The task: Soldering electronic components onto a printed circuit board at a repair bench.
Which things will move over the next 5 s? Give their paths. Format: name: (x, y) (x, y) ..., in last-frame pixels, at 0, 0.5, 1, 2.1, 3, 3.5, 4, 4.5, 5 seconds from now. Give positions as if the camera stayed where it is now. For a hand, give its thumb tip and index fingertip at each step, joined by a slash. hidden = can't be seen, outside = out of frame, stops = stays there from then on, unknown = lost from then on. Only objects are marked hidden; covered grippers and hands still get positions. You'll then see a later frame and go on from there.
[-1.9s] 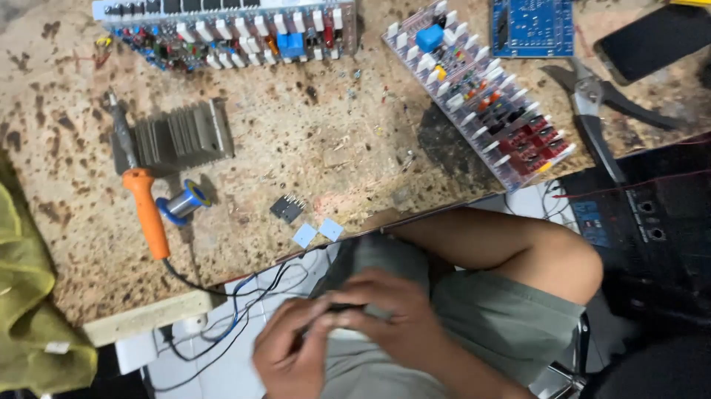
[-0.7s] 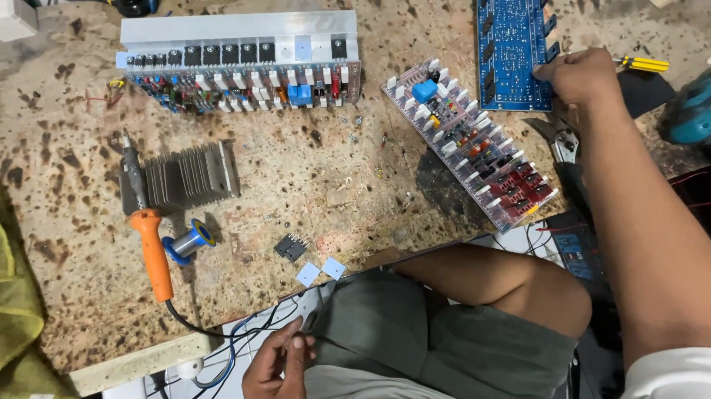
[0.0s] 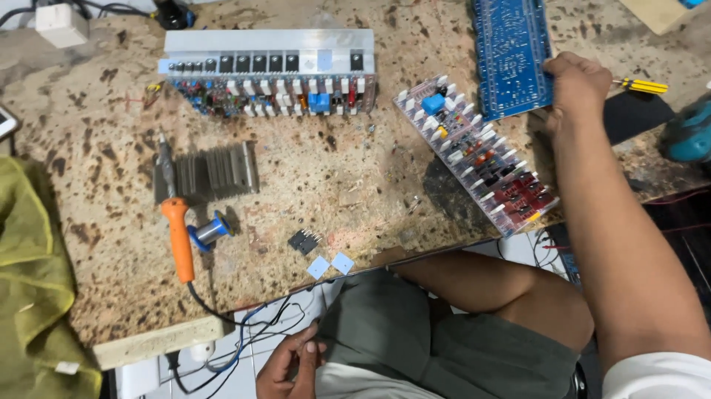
blue printed circuit board: (512, 50) (523, 50) hidden outside outside (300, 388) (309, 383) (284, 342) (197, 362)
black power transistor: hidden hidden hidden (443, 337) (353, 306) (317, 321) (330, 316) (404, 300) (388, 281)
left hand: (310, 339)/(315, 324) (320, 357)/(326, 339) (343, 354)/(357, 322) outside/(296, 326) outside/(302, 329) outside/(274, 368) outside/(288, 349) (236, 316)/(274, 288) (243, 296)/(283, 269)
right hand: (543, 62)/(555, 58) (553, 53)/(552, 41) unknown

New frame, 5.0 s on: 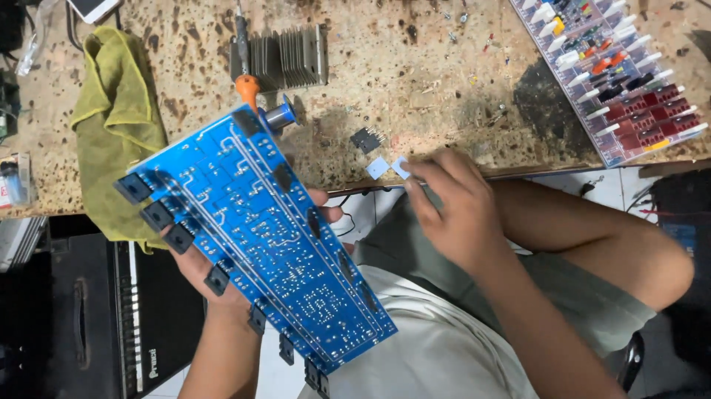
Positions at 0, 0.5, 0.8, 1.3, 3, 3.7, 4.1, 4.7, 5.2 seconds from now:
blue printed circuit board: (264, 238) (281, 263) (288, 261) (288, 259) (270, 242) (277, 226) (289, 205) (383, 178) (389, 146)
black power transistor: (458, 184) (445, 168) (437, 159) hidden hidden hidden hidden hidden hidden
pair of black power transistors: (366, 140) (366, 140) (366, 140) (366, 140) (366, 140) (353, 137) (367, 147) (557, 102) (568, 102)
light blue insulating pad: (401, 166) (402, 166) (404, 156) outside hidden hidden hidden hidden hidden
light blue insulating pad: (378, 168) (378, 168) (378, 168) (378, 168) outside hidden hidden hidden hidden
left hand: (308, 191)/(347, 174) (301, 189)/(341, 171) (298, 171)/(341, 154) (263, 160)/(310, 139) (198, 182)/(292, 147) (169, 183)/(282, 150) (196, 120)/(308, 108) (415, 63)/(440, 108) (476, 53)/(471, 98)
right hand: (407, 181)/(402, 169) (402, 177)/(408, 165) (419, 142)/(433, 158) outside outside (355, 149)/(343, 135) (372, 151)/(359, 143) (551, 98)/(552, 85) (562, 88)/(558, 82)

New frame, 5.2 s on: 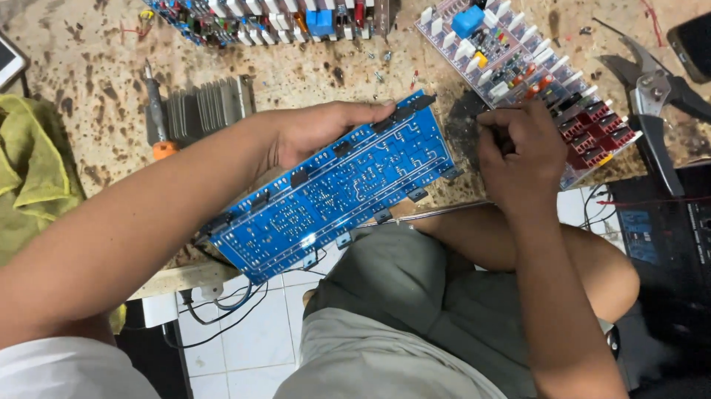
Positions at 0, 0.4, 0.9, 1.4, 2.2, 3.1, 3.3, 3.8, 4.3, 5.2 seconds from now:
blue printed circuit board: (331, 191) (334, 181) (337, 179) (342, 170) (342, 170) (342, 170) (342, 170) (331, 175) (350, 184) (343, 182)
black power transistor: hidden hidden (506, 110) (537, 105) (404, 261) (382, 284) (461, 233) (463, 140) (485, 210) (435, 209)
pair of black power transistors: (498, 135) (487, 129) (484, 123) stops
left hand: (394, 102)/(402, 141) (388, 95)/(394, 104) (390, 91)/(342, 127) (353, 184)/(345, 129) (369, 290)/(369, 271) (350, 280)/(363, 287) (336, 257)/(349, 241) (314, 225)/(338, 230) (309, 224)/(329, 239) (417, 232)/(431, 231)
right hand: (490, 122)/(485, 118) (484, 124)/(474, 111) (504, 118)/(516, 86) (541, 114)/(541, 75) (405, 274)/(393, 242) (390, 293)/(389, 277) (456, 240)/(461, 224) (465, 139)/(461, 138) (484, 208)/(485, 201) (438, 210)/(420, 202)

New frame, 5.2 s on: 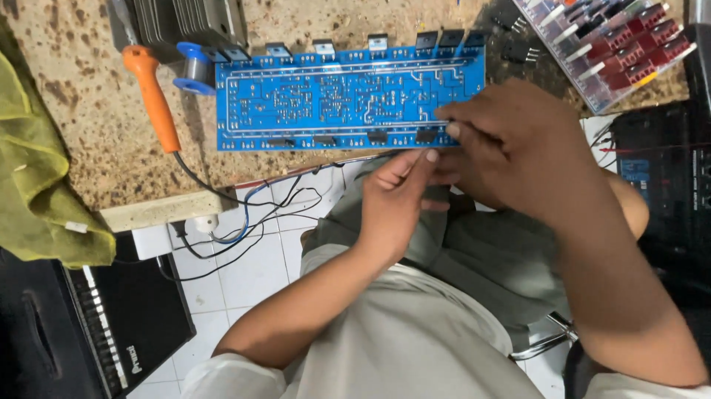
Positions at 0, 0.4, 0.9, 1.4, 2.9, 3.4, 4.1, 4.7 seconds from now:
black power transistor: (458, 124) (450, 126) (449, 129) (449, 135) (451, 130) (292, 235) (75, 289) (72, 304)
orange-handled soldering iron: (140, 63) (140, 63) (140, 63) (140, 63) (140, 63) (140, 63) (118, 79) (296, 293)
left hand: (432, 155)/(446, 156) (439, 158)/(447, 153) (443, 158)/(447, 157) (442, 159)/(447, 156) (441, 157)/(447, 158) (282, 228)/(297, 212) (77, 299)/(67, 275) (85, 304)/(59, 306)
right hand: (462, 125)/(441, 116) (454, 127)/(440, 114) (455, 126)/(442, 121) (455, 135)/(442, 129) (459, 132)/(445, 122) (301, 250)/(283, 229) (136, 145)/(113, 112) (291, 322)/(298, 296)

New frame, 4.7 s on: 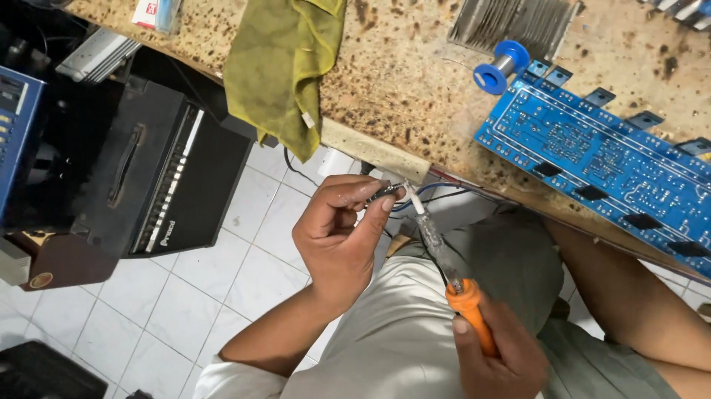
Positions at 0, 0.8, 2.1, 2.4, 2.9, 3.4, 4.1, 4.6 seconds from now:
black power transistor: (381, 194) (405, 197) (409, 182) (414, 187) (420, 192) (418, 193) (411, 193) (418, 197)
orange-handled soldering iron: (462, 294) (467, 296) (489, 298) (476, 295) (471, 291) (468, 291) (479, 293) (473, 294)
left hand: (387, 200)/(374, 190) (409, 205)/(395, 202) (421, 201)/(407, 162) (407, 187)/(423, 199) (412, 192)/(426, 201) (412, 194)/(421, 184) (411, 199)/(416, 183) (420, 206)/(412, 182)
right hand: (462, 317)/(476, 299) (468, 321)/(484, 298) (493, 319)/(490, 321) (482, 316)/(486, 305) (477, 313)/(485, 299) (474, 313)/(483, 296) (483, 313)/(492, 303) (480, 316)/(489, 302)

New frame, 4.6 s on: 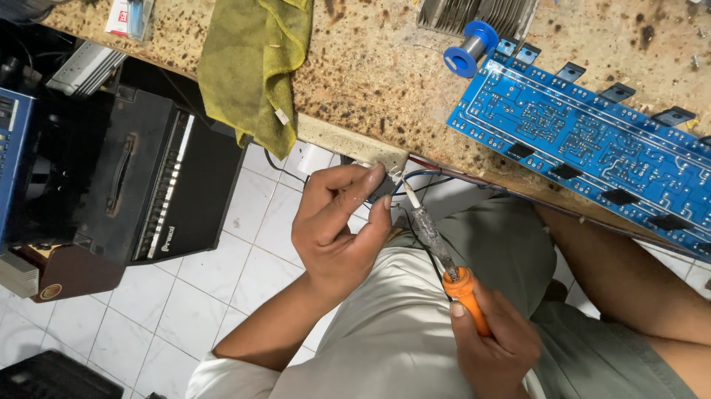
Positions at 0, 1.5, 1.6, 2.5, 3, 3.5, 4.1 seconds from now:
orange-handled soldering iron: (458, 283) (459, 285) (459, 285) (462, 282) (458, 282) (455, 280) (474, 279)
left hand: (386, 196)/(372, 172) (385, 201)/(379, 177) (385, 201)/(381, 179) (376, 188)/(383, 173) (376, 188)/(383, 173) (375, 186)/(383, 171) (380, 197)/(374, 168)
right hand: (464, 304)/(472, 289) (462, 304)/(470, 289) (462, 305)/(471, 289) (465, 302)/(474, 292) (461, 301)/(471, 286) (461, 300)/(471, 284) (474, 295)/(481, 314)

